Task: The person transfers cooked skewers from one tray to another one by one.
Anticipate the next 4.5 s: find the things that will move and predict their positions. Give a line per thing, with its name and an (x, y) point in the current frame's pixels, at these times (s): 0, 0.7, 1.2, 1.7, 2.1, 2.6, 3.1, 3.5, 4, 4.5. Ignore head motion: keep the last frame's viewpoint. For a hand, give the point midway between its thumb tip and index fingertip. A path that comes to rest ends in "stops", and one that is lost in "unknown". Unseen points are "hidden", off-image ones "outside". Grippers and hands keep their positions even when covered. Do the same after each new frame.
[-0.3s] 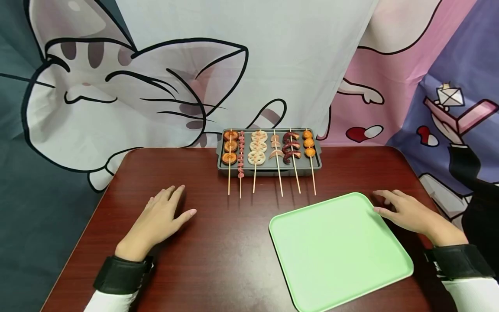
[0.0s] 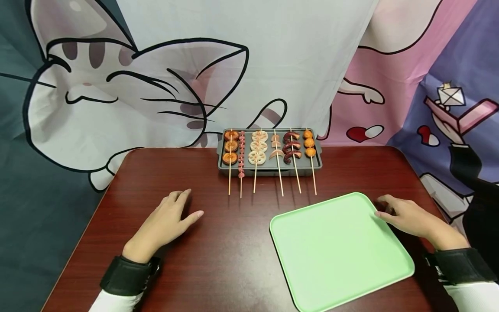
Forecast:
light green plastic tray: (340, 250) (340, 250) (338, 249) (334, 248) (331, 248) (327, 246) (321, 242) (314, 241) (305, 240) (295, 238)
left hand: (189, 200) (212, 208) (237, 222) (254, 233) (261, 230) (260, 239) (255, 228) (248, 222) (238, 220) (231, 216)
right hand: (368, 208) (372, 221) (371, 221) (367, 221) (365, 222) (362, 222) (357, 222) (352, 221) (343, 222) (336, 223)

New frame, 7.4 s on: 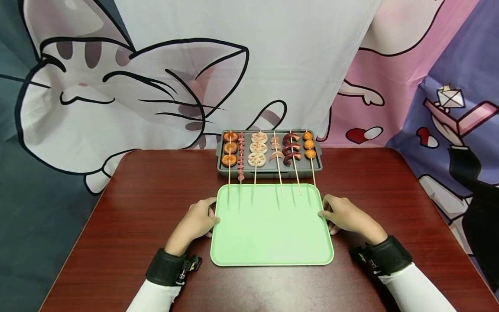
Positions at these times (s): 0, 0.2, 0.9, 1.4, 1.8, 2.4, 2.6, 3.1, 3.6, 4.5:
right hand: (315, 213) (315, 213) (318, 210) (313, 193) (313, 181) (307, 176) (305, 178) (303, 180) (303, 180) (306, 190)

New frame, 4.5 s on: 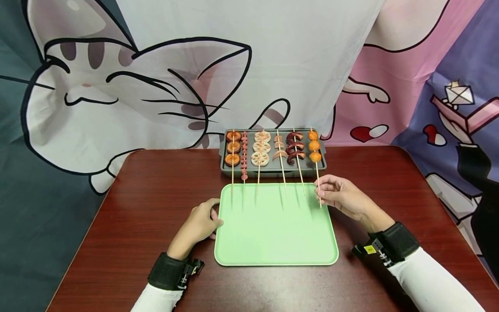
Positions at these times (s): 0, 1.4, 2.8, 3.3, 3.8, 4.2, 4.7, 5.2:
skewer of three orange balls: (316, 160) (320, 179) (325, 209) (324, 218) (323, 223) stops
right hand: (309, 189) (314, 213) (324, 246) (324, 256) (325, 262) (325, 260) (326, 259) (332, 262)

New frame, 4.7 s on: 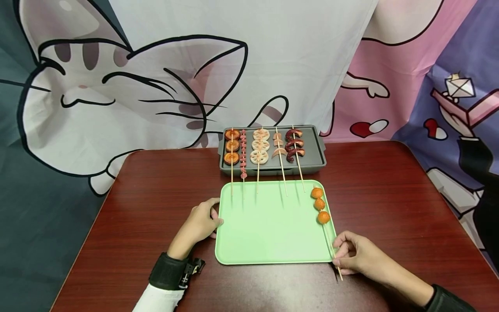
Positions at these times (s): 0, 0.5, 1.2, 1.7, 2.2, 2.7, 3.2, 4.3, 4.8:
right hand: (327, 256) (333, 259) (331, 253) (327, 231) (325, 206) (320, 191) (317, 175) (293, 177) (290, 180)

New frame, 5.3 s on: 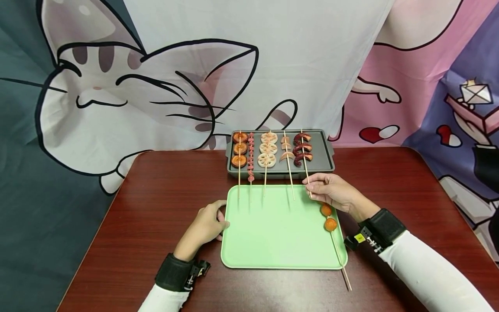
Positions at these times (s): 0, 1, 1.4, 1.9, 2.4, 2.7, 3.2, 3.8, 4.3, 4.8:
dark red octopus tentacle skewer: (304, 159) (310, 165) (311, 172) (313, 181) (314, 188) (315, 194) (317, 204) (316, 214) (317, 222) (315, 223)
right hand: (299, 185) (306, 197) (309, 207) (312, 219) (313, 227) (315, 234) (316, 245) (317, 256) (318, 264) (317, 264)

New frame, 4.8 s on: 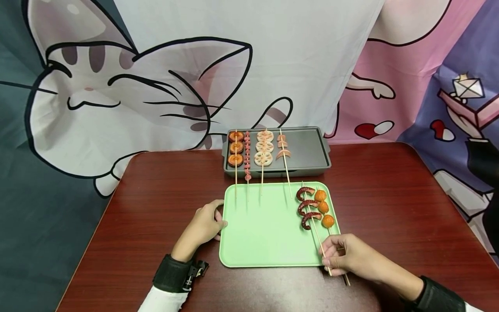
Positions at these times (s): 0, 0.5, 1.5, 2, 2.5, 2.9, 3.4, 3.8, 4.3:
right hand: (315, 261) (315, 263) (314, 262) (316, 262) (318, 236) (315, 207) (309, 182) (302, 177) (289, 174)

